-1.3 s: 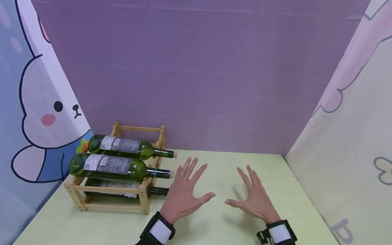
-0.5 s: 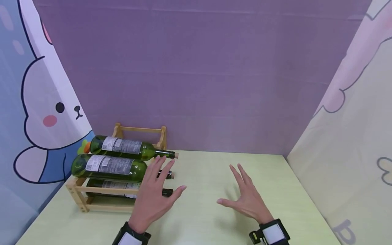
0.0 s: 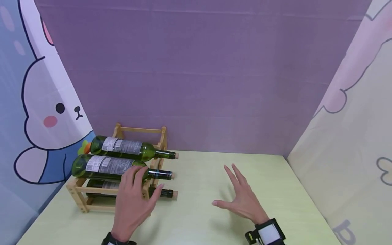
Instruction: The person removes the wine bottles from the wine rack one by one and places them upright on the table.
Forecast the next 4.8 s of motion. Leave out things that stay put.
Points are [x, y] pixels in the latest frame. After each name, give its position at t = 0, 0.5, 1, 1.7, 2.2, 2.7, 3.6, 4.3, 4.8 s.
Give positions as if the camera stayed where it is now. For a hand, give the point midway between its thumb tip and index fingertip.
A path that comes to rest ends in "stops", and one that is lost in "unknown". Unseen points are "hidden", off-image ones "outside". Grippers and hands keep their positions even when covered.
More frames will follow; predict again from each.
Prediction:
left hand: [156, 174] [147, 183] [147, 188] stops
right hand: [217, 180] [207, 180] [197, 179] [185, 176] [176, 175] [167, 170] [158, 173] [157, 178] [158, 176]

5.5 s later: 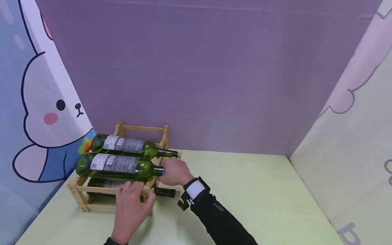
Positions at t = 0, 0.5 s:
green wine bottle with blue neck band: [127, 165] [135, 160]
right hand: [164, 173] [172, 170]

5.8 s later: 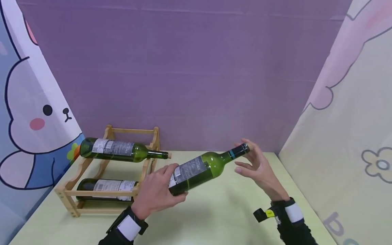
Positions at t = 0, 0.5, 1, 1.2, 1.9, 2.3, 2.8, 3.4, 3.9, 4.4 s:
green wine bottle with blue neck band: [200, 170] [200, 168] [197, 168] [198, 169] [203, 175] [205, 175] [208, 175] [219, 169] [234, 162] [249, 155]
left hand: [182, 177] [188, 181] [193, 183] [195, 184] [201, 187] [204, 189] [203, 191] [176, 183] [152, 179] [143, 183]
right hand: [234, 153] [226, 153] [212, 156] [207, 156] [194, 160] [196, 161] [198, 162] [209, 156] [224, 149] [239, 142]

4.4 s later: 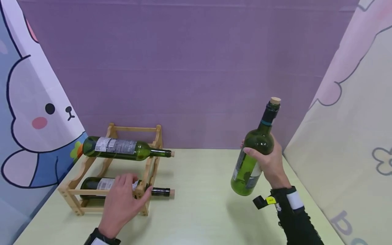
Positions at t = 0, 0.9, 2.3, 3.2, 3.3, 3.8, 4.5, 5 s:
green wine bottle with blue neck band: [254, 154] [267, 146] [271, 150] stops
left hand: [146, 182] [141, 189] stops
right hand: [244, 141] [258, 133] [265, 137] [263, 139] [263, 138] [263, 139] [269, 140] [268, 143]

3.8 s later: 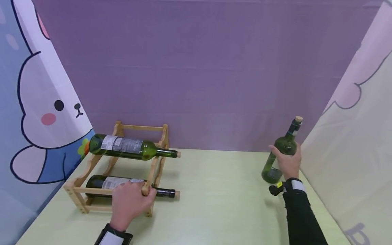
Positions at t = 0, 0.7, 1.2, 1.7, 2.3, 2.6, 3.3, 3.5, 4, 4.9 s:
right hand: [273, 142] [280, 143] [279, 146] [280, 150] [269, 151] [254, 153] [221, 155] [213, 155] [195, 153] [176, 151]

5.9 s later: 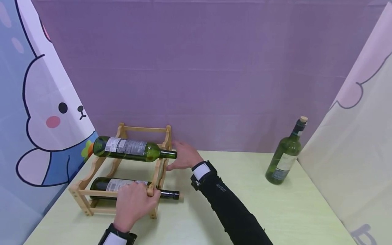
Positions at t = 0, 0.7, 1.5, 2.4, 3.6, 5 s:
green wine bottle with plain neck: [136, 150] [137, 149] [137, 149] [137, 150] [156, 148] [188, 157]
right hand: [168, 153] [168, 158] [168, 158] [170, 157] [189, 155] [217, 164]

